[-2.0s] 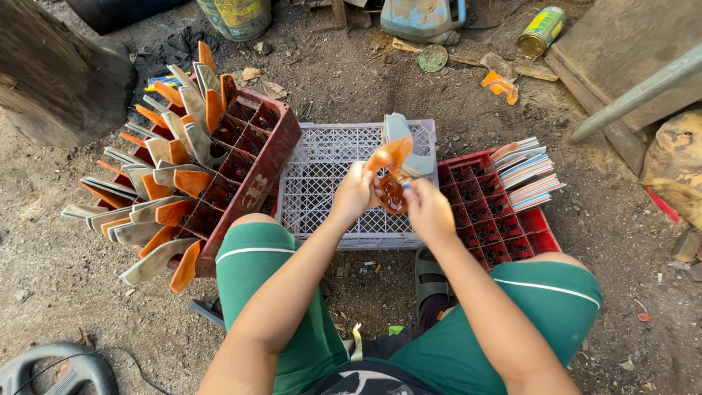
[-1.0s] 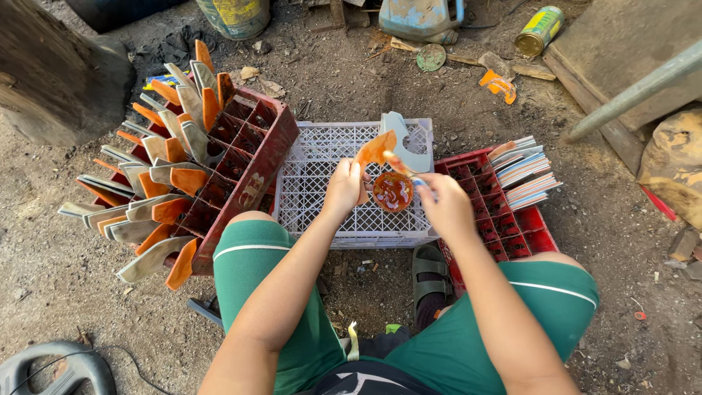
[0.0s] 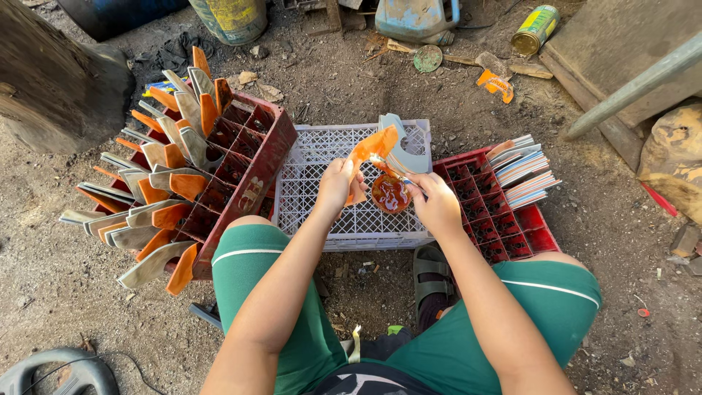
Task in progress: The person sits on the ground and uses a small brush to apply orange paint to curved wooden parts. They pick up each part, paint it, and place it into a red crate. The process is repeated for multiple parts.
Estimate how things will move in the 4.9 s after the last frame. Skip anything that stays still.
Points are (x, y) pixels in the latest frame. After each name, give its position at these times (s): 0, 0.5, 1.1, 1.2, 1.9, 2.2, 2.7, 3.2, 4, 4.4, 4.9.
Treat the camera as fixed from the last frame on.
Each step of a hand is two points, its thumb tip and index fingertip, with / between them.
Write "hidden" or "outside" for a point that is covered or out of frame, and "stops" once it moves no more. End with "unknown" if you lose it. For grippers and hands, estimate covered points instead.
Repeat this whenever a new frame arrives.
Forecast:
orange curved part: (366, 150) (367, 156) (374, 169) (375, 171) (382, 172) (385, 175) (382, 175) (379, 172) (381, 165) (370, 157) (370, 159)
small blue-handled brush: (401, 179) (431, 163) (440, 163) (423, 177) (411, 188) (406, 188) (401, 190) (406, 191) (396, 197) (428, 171) (409, 178)
left hand: (349, 161)/(359, 166) (352, 173)/(358, 171) (370, 193)/(365, 165) (361, 193)/(363, 170) (358, 200)/(368, 179) (364, 203)/(372, 181) (359, 200)/(368, 167) (360, 198)/(359, 165) (362, 188)/(356, 162) (350, 173)/(349, 170) (348, 169)/(356, 175)
right hand: (409, 185)/(409, 176) (442, 172)/(443, 165) (447, 177)/(441, 173) (431, 188)/(428, 181) (419, 189)/(420, 180) (413, 192)/(416, 184) (412, 192)/(413, 184) (413, 199)/(414, 193) (407, 203)/(407, 195) (437, 180)/(439, 173) (413, 186)/(417, 179)

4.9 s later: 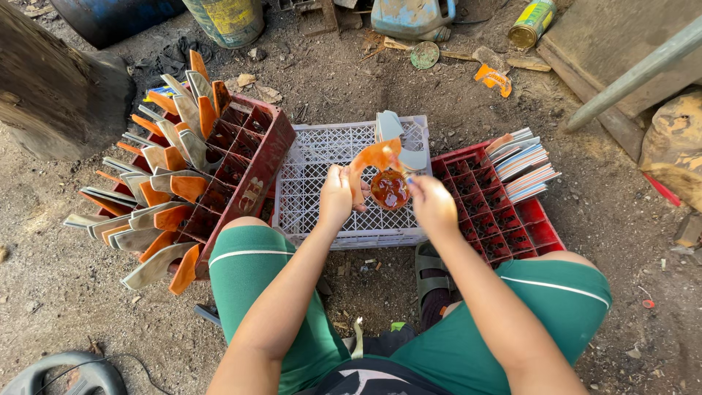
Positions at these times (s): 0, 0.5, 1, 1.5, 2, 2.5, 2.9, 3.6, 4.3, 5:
orange curved part: (366, 158) (372, 165) (371, 166) (364, 165) (375, 163) (372, 160) (379, 163) (369, 159) (400, 193) (376, 175)
small blue-handled brush: (406, 177) (388, 190) (392, 188) (425, 170) (442, 159) (382, 202) (396, 192) (419, 176) (434, 161) (407, 197)
left hand: (345, 169)/(353, 175) (349, 169)/(358, 180) (345, 168)/(358, 177) (334, 166)/(355, 176) (367, 198)/(355, 173) (359, 184)/(347, 166) (366, 186)/(355, 168) (379, 182)/(373, 172) (368, 192)/(386, 177) (363, 200)/(358, 183)
right hand: (409, 184)/(413, 177) (393, 197)/(395, 189) (398, 195)/(398, 190) (429, 178)/(433, 174) (447, 173)/(448, 163) (395, 206)/(395, 197) (410, 196)/(410, 189) (401, 190)/(399, 192) (428, 175)/(425, 183) (413, 205)/(418, 202)

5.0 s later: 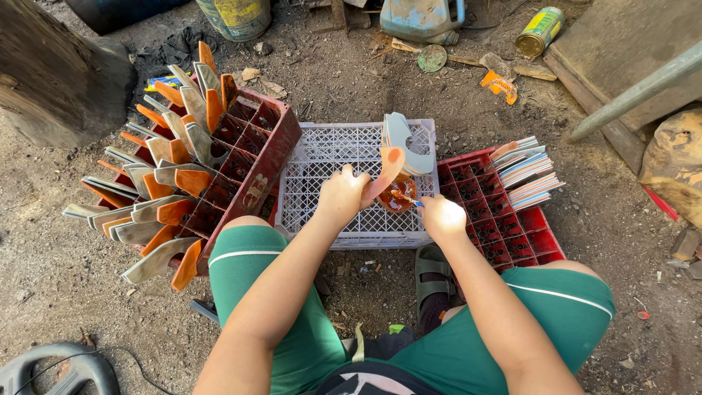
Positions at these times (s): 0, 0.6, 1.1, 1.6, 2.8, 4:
orange curved part: (384, 178) (385, 182) (388, 180) (388, 195) (389, 186) (391, 196)
small blue-handled brush: (412, 201) (426, 185) (407, 203) (426, 190) (441, 179) (427, 187)
right hand: (418, 208)/(424, 206) (426, 195)/(430, 191) (421, 203)/(424, 195) (429, 197)/(432, 191) (448, 189)/(451, 182) (432, 195)/(434, 188)

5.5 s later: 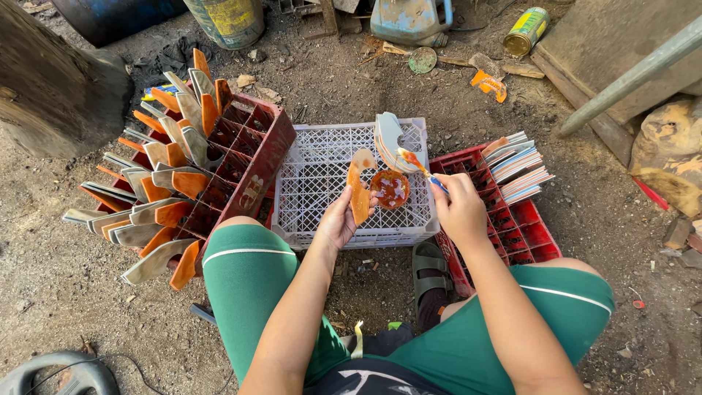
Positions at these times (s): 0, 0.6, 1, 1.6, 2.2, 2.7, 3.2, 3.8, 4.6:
orange curved part: (356, 184) (369, 187) (371, 186) (359, 179) (367, 184) (370, 186) (364, 180) (370, 184) (363, 184)
small blue-handled brush: (429, 176) (396, 192) (397, 191) (406, 188) (408, 183) (419, 177) (409, 197) (412, 177) (399, 187)
left hand: (347, 186)/(365, 185) (359, 192)/(377, 193) (361, 192)/(379, 195) (350, 188)/(367, 187) (355, 192)/(373, 193) (356, 192)/(375, 195) (353, 189)/(370, 191) (360, 195)/(375, 195) (353, 194)/(372, 193)
right hand: (435, 186)/(438, 179) (404, 196)/(408, 192) (406, 197)/(409, 191) (410, 196)/(415, 190) (419, 188)/(419, 182) (421, 188)/(423, 181) (420, 202)/(420, 205) (414, 189)/(419, 184) (409, 196)/(410, 191)

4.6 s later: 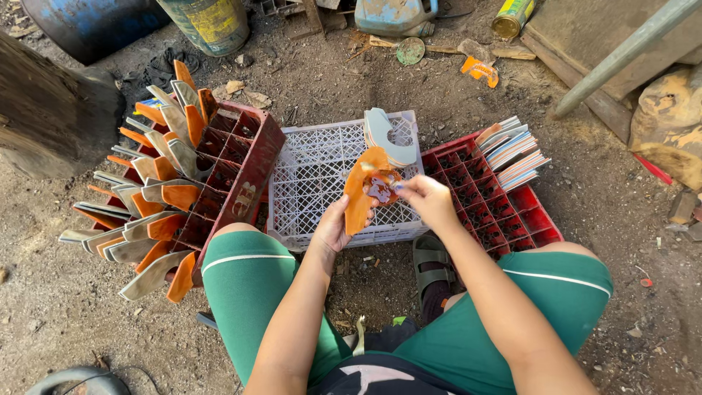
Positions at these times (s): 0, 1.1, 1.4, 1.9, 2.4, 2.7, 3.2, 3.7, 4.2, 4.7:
orange curved part: (356, 182) (355, 178) (356, 179) (352, 182) (354, 184) (350, 183) (329, 180) (285, 168) (315, 167) (322, 171)
small blue-handled brush: (393, 183) (412, 178) (408, 175) (390, 185) (408, 171) (406, 169) (397, 172) (395, 184) (363, 196) (373, 190)
left hand: (346, 193)/(366, 191) (350, 194)/(364, 193) (347, 192)/(363, 191) (340, 191)/(360, 189) (339, 192)/(360, 193) (335, 192)/(358, 191) (317, 188)/(341, 185) (274, 184)/(301, 171) (303, 178)/(329, 169) (310, 182)/(336, 175)
right hand: (403, 191)/(404, 186) (422, 189)/(421, 193) (413, 187)/(413, 179) (402, 191)/(404, 184) (410, 183)/(413, 175) (408, 181)/(412, 173) (406, 181)/(407, 171) (403, 186)/(408, 182) (377, 200)/(376, 188) (388, 196)/(388, 186)

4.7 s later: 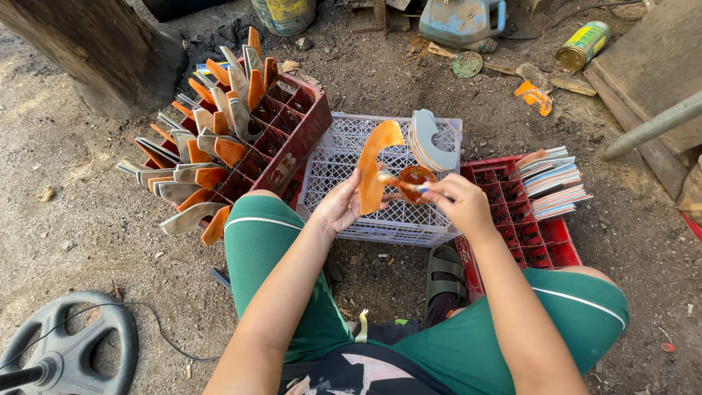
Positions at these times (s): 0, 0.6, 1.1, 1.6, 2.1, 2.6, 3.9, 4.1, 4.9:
orange curved part: (369, 160) (365, 160) (377, 157) (400, 162) (406, 152) (396, 149) (256, 131) (232, 111) (232, 111)
small blue-handled brush: (415, 188) (442, 188) (444, 188) (432, 204) (438, 202) (431, 194) (423, 202) (424, 208) hidden
left hand: (355, 168)/(381, 167) (357, 173)/(376, 168) (368, 171)/(387, 167) (390, 170)/(407, 174) (394, 161)/(408, 164) (385, 156)/(402, 159) (226, 127)/(222, 91) (220, 105)/(219, 80) (248, 140)/(280, 130)
right hand: (428, 196)/(431, 187) (450, 194)/(458, 192) (455, 198)/(457, 190) (445, 210)/(448, 203) (449, 208)/(453, 204) (446, 200)/(447, 192) (430, 204)/(450, 191) (431, 187)/(444, 179) (268, 102)/(273, 98)

